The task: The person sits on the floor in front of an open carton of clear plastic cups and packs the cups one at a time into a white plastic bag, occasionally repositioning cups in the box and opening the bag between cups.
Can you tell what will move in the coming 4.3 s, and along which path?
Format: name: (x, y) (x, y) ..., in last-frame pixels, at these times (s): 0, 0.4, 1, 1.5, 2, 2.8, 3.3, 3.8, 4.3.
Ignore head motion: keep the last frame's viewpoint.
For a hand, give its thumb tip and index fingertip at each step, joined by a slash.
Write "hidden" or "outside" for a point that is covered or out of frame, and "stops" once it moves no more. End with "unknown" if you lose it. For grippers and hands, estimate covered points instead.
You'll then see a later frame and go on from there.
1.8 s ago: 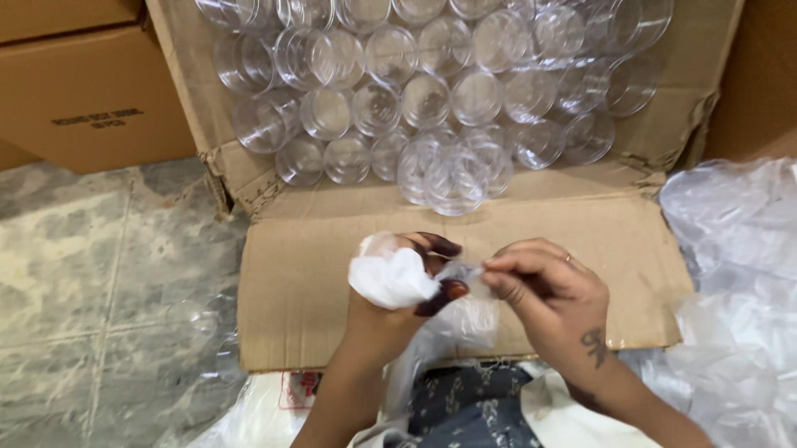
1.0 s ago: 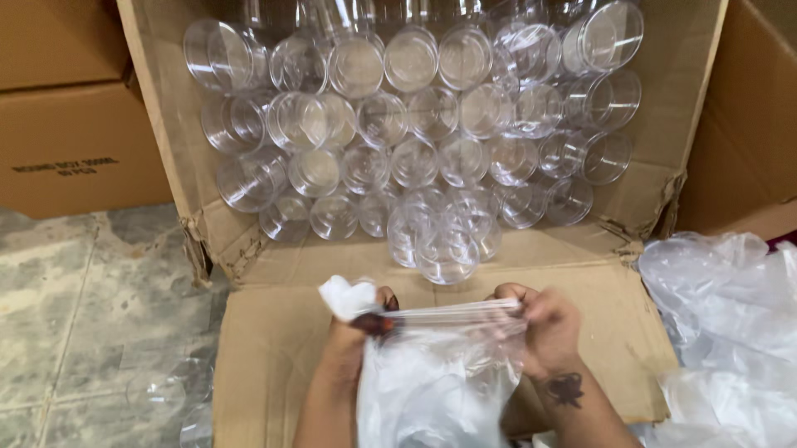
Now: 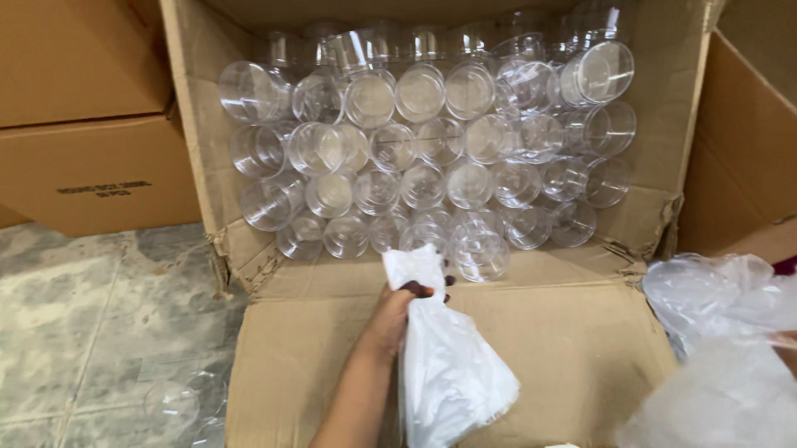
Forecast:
bundle of white plastic bags: (446, 361) (465, 369) (457, 365) (462, 372) (432, 364) (410, 338) (449, 370) (462, 363) (461, 378)
thin translucent plastic bag: (710, 398) (678, 380) (678, 380) (678, 380) (678, 380) (678, 380) (678, 380) hidden hidden
thin translucent plastic bag: hidden hidden (457, 311) (462, 328) (441, 325) (418, 299) (468, 334) (770, 402) (673, 358)
left hand: (429, 295)/(436, 270) (451, 292)/(446, 273) (434, 287)/(421, 270) (436, 300)/(435, 281) (437, 281)/(433, 272) (393, 252)/(397, 241) (440, 287)/(445, 275) (443, 284)/(443, 267) (457, 294)/(455, 280)
right hand: (724, 356)/(716, 334) (495, 300)/(498, 277) (472, 284)/(474, 278) (483, 279)/(472, 294) (461, 278)/(451, 275) (453, 250)/(456, 245) (493, 263)/(478, 262) (778, 380)/(788, 371) (481, 304)/(478, 286)

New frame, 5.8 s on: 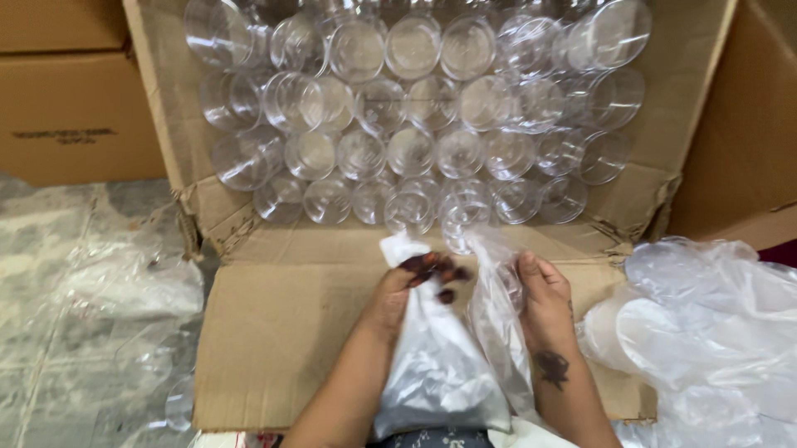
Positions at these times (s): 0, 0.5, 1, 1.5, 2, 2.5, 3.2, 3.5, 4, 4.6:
bundle of white plastic bags: (432, 361) (448, 355) (431, 339) (444, 337) (425, 318) (417, 337) (312, 241) (304, 232) (365, 239) (259, 155)
thin translucent plastic bag: (501, 317) (482, 292) (477, 293) (481, 288) (715, 341) (708, 330) hidden hidden hidden hidden
clear plastic cup: (468, 221) (468, 221) (468, 221) (495, 267) hidden hidden hidden hidden hidden hidden
left hand: (434, 258)/(444, 265) (468, 271)/(458, 247) (440, 249)/(441, 238) (453, 249)/(461, 234) (403, 245)/(409, 234) (411, 267)/(399, 242) (285, 182)/(250, 166) (303, 184)/(253, 157) (375, 219)/(361, 192) (283, 117)/(252, 92)
right hand: (527, 259)/(512, 264) (503, 271)/(497, 267) (534, 243)/(537, 247) (523, 228)/(516, 210) (796, 330)/outside (428, 225)/(465, 170) (420, 206)/(455, 150) (281, 134)/(278, 57) (338, 181)/(327, 106) (483, 234)/(479, 187)

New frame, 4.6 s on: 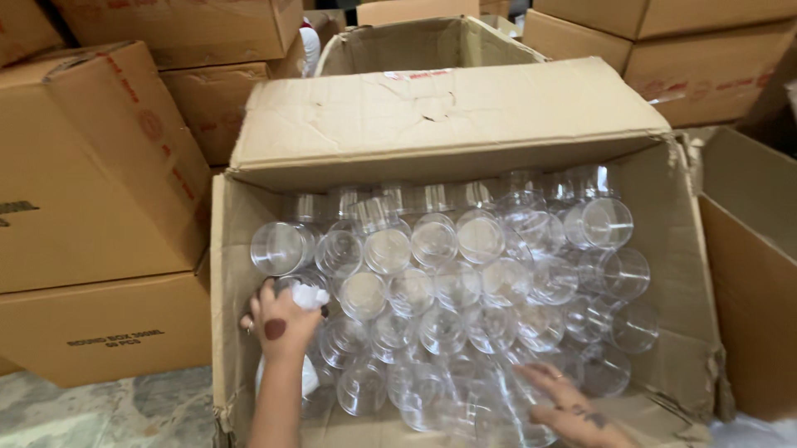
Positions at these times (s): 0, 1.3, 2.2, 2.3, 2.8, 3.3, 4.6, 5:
bundle of white plastic bags: (296, 348) (364, 437) outside outside outside outside outside outside
clear plastic cup: hidden hidden (357, 446) (359, 441) (378, 432) (379, 430) hidden hidden
left hand: (321, 309)/(295, 289) (373, 415)/(349, 376) outside/(339, 415) outside/(350, 417) outside/(364, 407) outside/(366, 407) (367, 420)/(376, 388) (366, 415)/(380, 389)
right hand: (533, 417)/(516, 360) (448, 250)/(466, 218) (416, 399)/(395, 363) (414, 415)/(393, 380) (442, 403)/(435, 379) (454, 385)/(421, 345) (516, 302)/(547, 254) (574, 264)/(622, 210)

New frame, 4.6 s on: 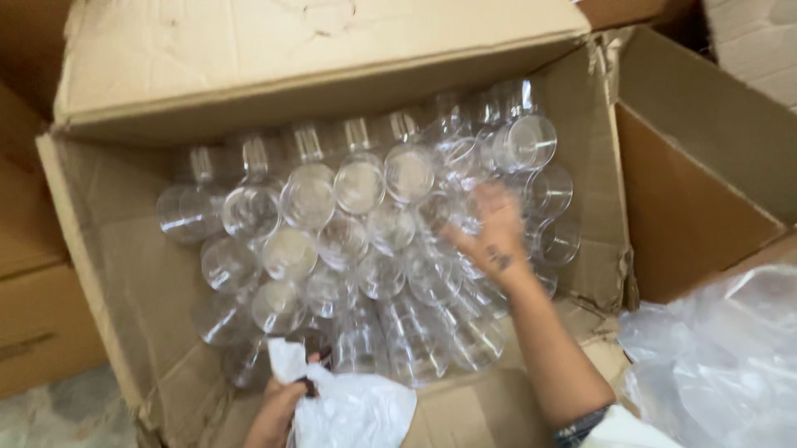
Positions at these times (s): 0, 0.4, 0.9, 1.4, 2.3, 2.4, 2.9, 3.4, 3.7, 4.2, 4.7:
bundle of white plastic bags: (349, 408) (342, 407) (342, 413) (344, 425) (345, 424) (345, 422) (363, 369) outside (348, 428) (342, 418) (356, 415)
clear plastic cup: hidden hidden hidden hidden hidden hidden (527, 243) (508, 240) (517, 238) hidden hidden
clear plastic cup: hidden hidden hidden hidden hidden hidden hidden hidden (553, 265) (324, 245) (358, 175)
left hand: (316, 374)/(322, 341) (314, 369)/(326, 341) (313, 367)/(325, 341) (315, 366)/(325, 341) (318, 363)/(327, 335) (319, 362)/(327, 332) (346, 308)/(348, 294) (261, 414)/(262, 365) (334, 344)/(334, 328) (308, 338)/(308, 331) (334, 348)/(335, 318)
right hand: (449, 235)/(475, 182) (502, 188)/(543, 127) (502, 296)/(495, 233) (516, 320)/(503, 266) (492, 279)/(503, 259) (485, 296)/(487, 263) (518, 262)/(528, 211) (495, 247)/(500, 209) (532, 276)/(558, 228) (316, 264)/(292, 245) (355, 214)/(348, 144)

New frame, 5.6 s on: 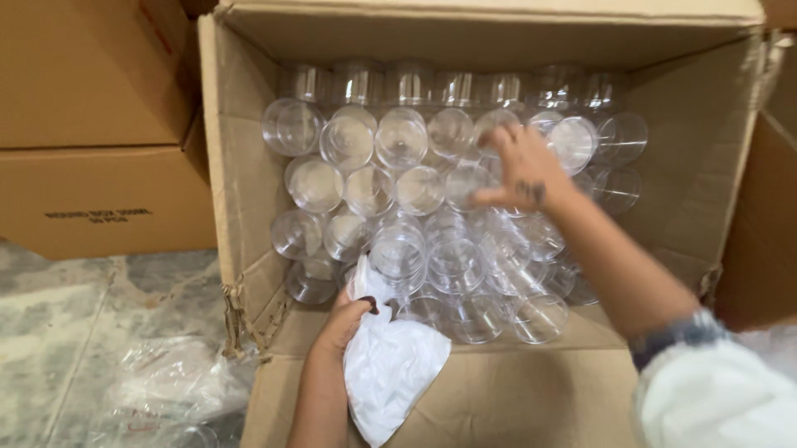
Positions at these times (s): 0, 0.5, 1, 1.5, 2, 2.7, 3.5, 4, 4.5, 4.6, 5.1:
bundle of white plastic bags: (389, 363) (380, 353) (364, 342) (312, 354) outside outside outside outside outside outside outside
clear plastic cup: (473, 184) (523, 182) (624, 268) (590, 307) outside outside outside outside (571, 429) (572, 414) (593, 424)
clear plastic cup: hidden (450, 423) (450, 423) (450, 423) (450, 423) (450, 423) (450, 423) (450, 423) (450, 423) (450, 423) (505, 442)
left hand: (378, 293)/(382, 260) (370, 291)/(369, 262) (339, 277)/(330, 254) (258, 306)/(215, 282) outside/(485, 400) outside outside outside outside outside outside/(446, 440)
right hand: (462, 209)/(478, 141) (522, 195)/(540, 147) (597, 278)/(618, 273) (607, 298)/(621, 279) (539, 417)/(560, 367) outside outside outside outside/(558, 393) (534, 432)/(554, 372) outside/(488, 444)

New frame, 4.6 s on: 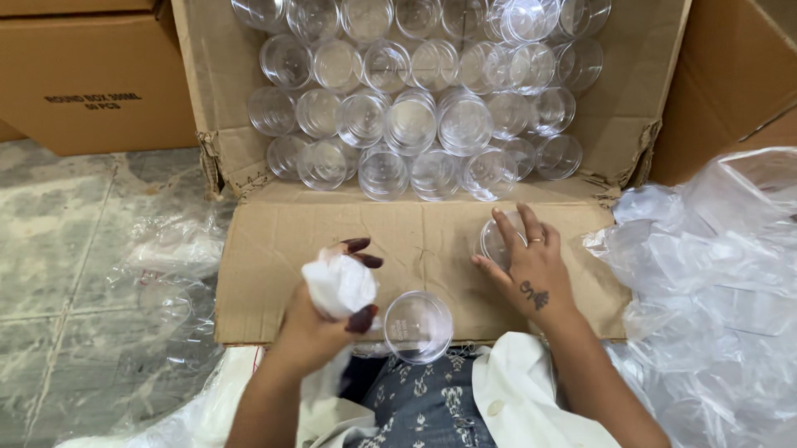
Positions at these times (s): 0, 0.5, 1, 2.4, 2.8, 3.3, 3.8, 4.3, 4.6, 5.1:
bundle of white plastic bags: (336, 305) (377, 322) (371, 291) (414, 322) (416, 322) (415, 318) (418, 318) (405, 317) (412, 322) (418, 322)
clear plastic cup: (417, 326) (443, 256) (449, 247) stops
left hand: (377, 314)/(362, 258) (406, 299)/(401, 268) (362, 235)/(355, 200) (440, 269)/(430, 262) (442, 274)/(439, 271) (435, 286)/(436, 275) (422, 291)/(434, 285) (421, 277)/(413, 263) (427, 285)/(424, 273) (431, 286)/(426, 280)
right hand: (476, 259)/(497, 210) (430, 306)/(429, 254) (407, 353)/(404, 357) (450, 283)/(452, 283) (469, 282)/(466, 273) (459, 286)/(455, 281) (500, 262)/(474, 286) (480, 278)/(474, 277) (449, 295)/(446, 272) (443, 305)/(442, 286)

